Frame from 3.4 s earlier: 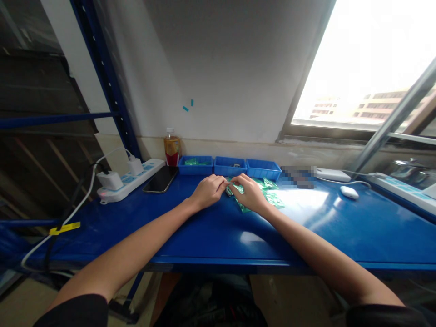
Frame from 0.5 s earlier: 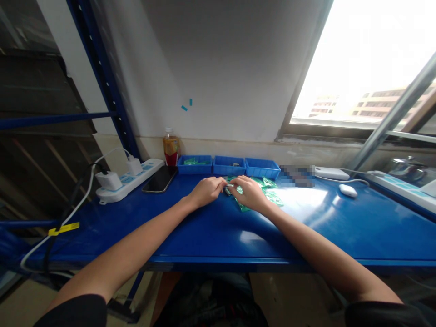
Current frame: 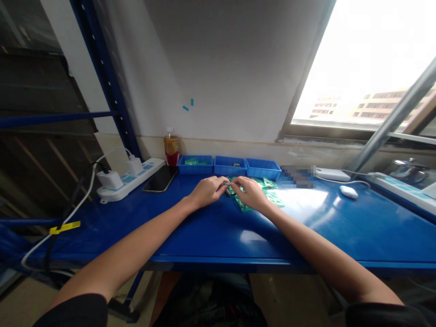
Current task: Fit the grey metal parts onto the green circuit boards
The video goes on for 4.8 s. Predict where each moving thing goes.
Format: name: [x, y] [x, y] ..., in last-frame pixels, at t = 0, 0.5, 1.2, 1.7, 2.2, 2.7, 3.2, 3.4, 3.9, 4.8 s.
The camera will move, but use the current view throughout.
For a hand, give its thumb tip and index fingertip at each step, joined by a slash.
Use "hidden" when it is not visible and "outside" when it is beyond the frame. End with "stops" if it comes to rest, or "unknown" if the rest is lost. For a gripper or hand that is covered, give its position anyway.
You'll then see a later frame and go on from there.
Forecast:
small grey metal part: [228, 183] [228, 182] [228, 181] [230, 182] [229, 183] [229, 182] [230, 181] [229, 182] [238, 165] [224, 188]
left hand: [228, 187]/[229, 184] [228, 187]/[229, 182] [227, 186]/[229, 181] [228, 184]/[226, 185] [228, 186]/[228, 182] [227, 183]/[227, 184] [227, 183]/[227, 183] [226, 182]/[227, 185] [227, 195]/[229, 187] [223, 190]/[220, 190]
right hand: [231, 185]/[231, 187] [232, 183]/[232, 185] [232, 184]/[232, 184] [231, 187]/[230, 181] [233, 183]/[231, 187] [232, 185]/[231, 184] [231, 187]/[230, 180] [232, 185]/[230, 183] [242, 165]/[242, 165] [229, 188]/[230, 185]

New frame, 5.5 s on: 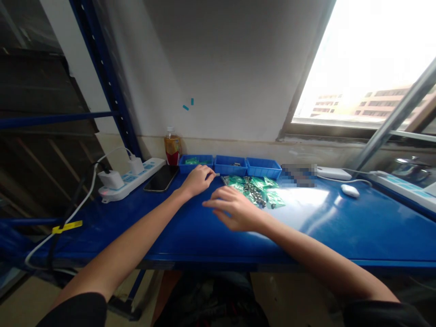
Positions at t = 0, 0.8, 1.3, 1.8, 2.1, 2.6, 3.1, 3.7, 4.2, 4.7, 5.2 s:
small grey metal part: [217, 174] [227, 181] [227, 183] [227, 182] [227, 184] [233, 176] [224, 182] stops
left hand: [215, 175]/[214, 177] [226, 186]/[229, 179] [225, 182]/[225, 185] [226, 187]/[228, 182] [226, 185]/[228, 183] [224, 211]/[228, 195] [188, 195]/[192, 182] [226, 181]/[225, 189] [228, 187]/[228, 185] stops
right hand: [216, 212]/[203, 207] [231, 183]/[232, 187] [229, 186]/[230, 185] [229, 185]/[232, 190] [228, 187]/[229, 184] [234, 179]/[234, 180] [225, 183]/[227, 187] [229, 188]/[228, 182] [230, 183]/[232, 189] [229, 185]/[229, 186] [230, 184]/[236, 193]

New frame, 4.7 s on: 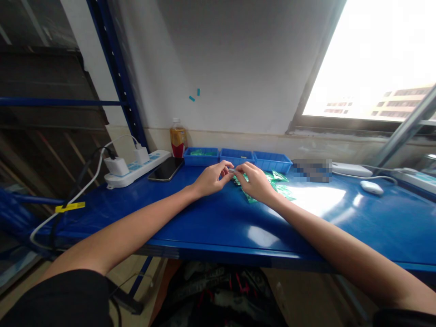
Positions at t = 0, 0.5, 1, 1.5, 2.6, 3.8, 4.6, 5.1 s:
small grey metal part: [232, 171] [233, 170] [237, 169] [235, 170] [244, 157] [234, 175] stops
left hand: [234, 175]/[234, 170] [233, 174]/[235, 172] [234, 171]/[234, 175] [237, 176]/[235, 169] [233, 180]/[235, 173] [231, 172]/[234, 164] [233, 171]/[232, 182] [237, 178]/[238, 180]
right hand: [235, 173]/[235, 174] [235, 171]/[243, 181] [242, 165]/[241, 174] [239, 169]/[241, 178] [246, 156]/[247, 159] [235, 178]/[233, 177] [239, 173]/[238, 173] [238, 174]/[237, 175]

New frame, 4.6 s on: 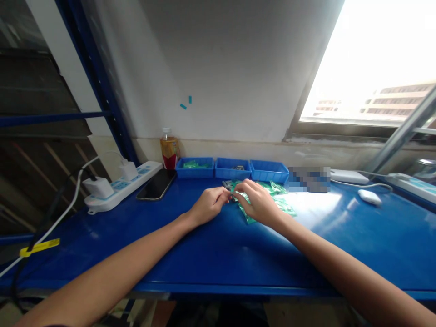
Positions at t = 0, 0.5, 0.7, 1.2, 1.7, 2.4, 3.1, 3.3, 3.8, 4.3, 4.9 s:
small grey metal part: [232, 194] [233, 194] [233, 193] [232, 192] [231, 195] [231, 194] [231, 194] [231, 194] [231, 194] [250, 169] [247, 186]
left hand: [230, 192]/[229, 202] [234, 199]/[235, 199] [232, 197]/[236, 196] [232, 194]/[232, 191] [233, 198]/[233, 191] [231, 197]/[232, 194] [229, 195]/[229, 198] [231, 200]/[232, 192] [229, 193]/[228, 200] [229, 197]/[232, 188] [227, 196]/[222, 193]
right hand: [236, 194]/[235, 194] [235, 195]/[234, 195] [235, 198]/[231, 195] [233, 196]/[235, 193] [235, 194]/[235, 196] [235, 196]/[234, 197] [234, 197]/[233, 196] [235, 195]/[235, 198] [234, 198]/[232, 195] [251, 170]/[252, 171] [245, 188]/[247, 185]

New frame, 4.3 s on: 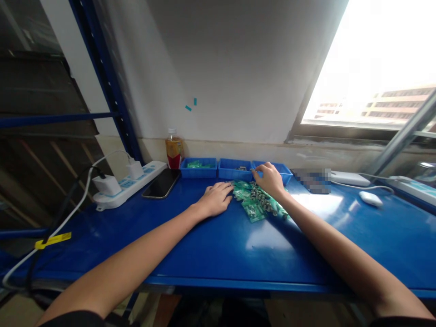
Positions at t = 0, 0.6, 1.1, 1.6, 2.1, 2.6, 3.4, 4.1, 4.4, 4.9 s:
small grey metal part: [253, 170] [251, 187] [236, 193] [236, 193] [238, 193] [236, 193] [237, 193] stops
left hand: [232, 197]/[235, 189] [231, 196]/[226, 193] [231, 191]/[230, 194] [235, 194]/[236, 196] [236, 196]/[236, 194] stops
right hand: [254, 171]/[255, 172] [249, 188]/[250, 186] [237, 201]/[235, 192] [238, 197]/[239, 196] [238, 198]/[238, 193] [240, 195]/[239, 196] [240, 195]/[240, 195] [240, 196]/[240, 193] stops

